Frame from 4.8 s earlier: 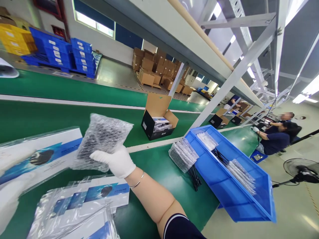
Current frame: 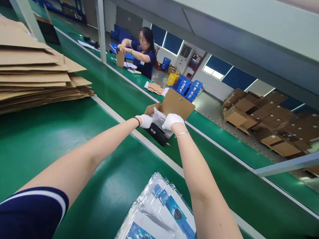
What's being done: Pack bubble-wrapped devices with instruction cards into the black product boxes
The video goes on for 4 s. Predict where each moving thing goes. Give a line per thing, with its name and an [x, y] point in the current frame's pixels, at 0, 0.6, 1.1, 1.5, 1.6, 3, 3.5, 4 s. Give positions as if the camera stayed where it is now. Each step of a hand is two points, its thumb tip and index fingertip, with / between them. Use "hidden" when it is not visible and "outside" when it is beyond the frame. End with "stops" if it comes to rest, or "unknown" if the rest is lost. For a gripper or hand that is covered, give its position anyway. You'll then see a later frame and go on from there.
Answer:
bubble-wrapped device with cables: [160, 121] [168, 127] [174, 132] [179, 137] [181, 137] [258, 191] stops
bubble-wrapped device with cables: hidden hidden hidden hidden hidden outside [251, 222] [190, 170]
bagged blue-and-white instruction card: [159, 118] [169, 125] [178, 130] hidden hidden hidden hidden hidden
bagged blue-and-white instruction card: [177, 212] [177, 212] [177, 212] [177, 212] [177, 212] [190, 175] [185, 188] [179, 204]
black product box with brown lid: [163, 126] [170, 132] [176, 138] [181, 143] [184, 144] [263, 196] stops
left hand: [149, 125]/[154, 122] [154, 136]/[157, 135] [164, 137]/[168, 137] [170, 146]/[176, 143] [170, 146]/[177, 143] [188, 175]/[185, 168] unknown
right hand: [164, 127]/[167, 121] [169, 135]/[173, 127] [169, 142]/[169, 137] [179, 145]/[179, 140] [181, 145]/[181, 141] outside [257, 227]/[254, 198] [187, 191]/[187, 178]

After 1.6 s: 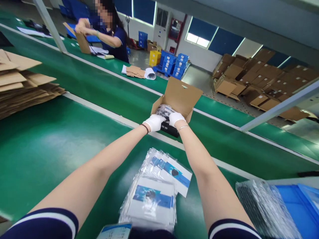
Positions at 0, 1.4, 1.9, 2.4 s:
bubble-wrapped device with cables: [166, 113] [226, 136] stops
bubble-wrapped device with cables: hidden [257, 196] [227, 162] [176, 138]
bagged blue-and-white instruction card: [173, 173] [178, 143] [175, 153] [171, 165]
black product box with brown lid: [169, 119] [228, 139] stops
left hand: [159, 125]/[166, 121] [175, 143]/[173, 138] unknown
right hand: [169, 122]/[169, 118] [248, 202]/[259, 201] [229, 163]/[230, 146] [175, 154]/[174, 145]

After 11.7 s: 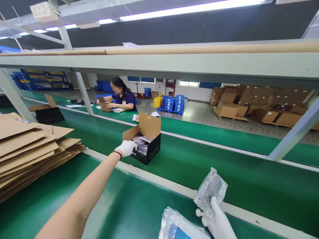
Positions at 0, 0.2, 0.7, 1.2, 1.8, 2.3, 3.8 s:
bubble-wrapped device with cables: [211, 190] [206, 185] [170, 135] [164, 151] [173, 156] [180, 159] [221, 172]
bagged blue-and-white instruction card: [182, 232] [182, 232] [182, 232] [182, 232] [182, 232] [182, 232] [205, 209]
black product box with brown lid: [144, 146] [147, 148] [154, 154] [162, 157] [173, 160] [180, 162] [222, 173]
left hand: [133, 149]/[136, 149] [140, 157]/[142, 156] [154, 154]/[153, 146] [161, 151]/[160, 150] [162, 154]/[166, 152] [174, 172]/[177, 170] [202, 212]/[200, 206]
right hand: [209, 195]/[199, 200] [206, 190]/[195, 195] [167, 145]/[168, 139] [173, 157]/[174, 152] [179, 171]/[177, 163] [185, 170]/[187, 164] outside

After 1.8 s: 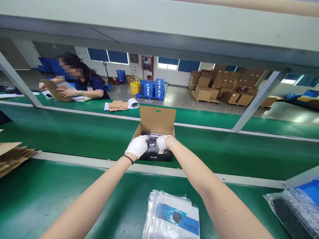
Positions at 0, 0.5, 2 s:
bubble-wrapped device with cables: [153, 144] [161, 145] [198, 150]
bagged blue-and-white instruction card: [177, 216] [177, 216] [186, 186]
black product box with brown lid: [155, 147] [162, 148] [199, 151]
left hand: [142, 143]/[146, 141] [156, 158]/[159, 155] [183, 189]/[181, 183]
right hand: [161, 156]/[159, 149] [167, 154]/[169, 148] [278, 217]/[284, 224]

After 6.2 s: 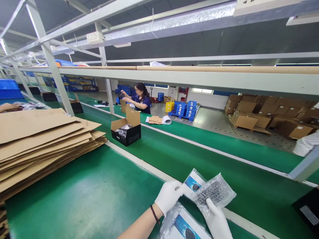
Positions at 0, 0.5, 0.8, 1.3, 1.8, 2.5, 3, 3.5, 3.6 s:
bubble-wrapped device with cables: [215, 194] [215, 194] [214, 193] [213, 192] [211, 190] [172, 131] [166, 148] [169, 159] [170, 163]
bagged blue-and-white instruction card: [195, 186] [195, 185] [195, 185] [195, 183] [193, 182] [159, 140] [168, 141] [175, 149] [176, 151]
black product box with brown lid: [126, 132] [126, 132] [126, 132] [139, 136] [146, 144] [158, 151] [165, 154] [172, 154] [174, 156]
left hand: [183, 189]/[180, 196] [185, 186]/[186, 194] [186, 186]/[189, 180] [146, 143]/[138, 139] [158, 154]/[154, 155] [154, 156]/[159, 156] [163, 154]/[162, 151] [162, 154]/[167, 155] [162, 156]/[166, 158]

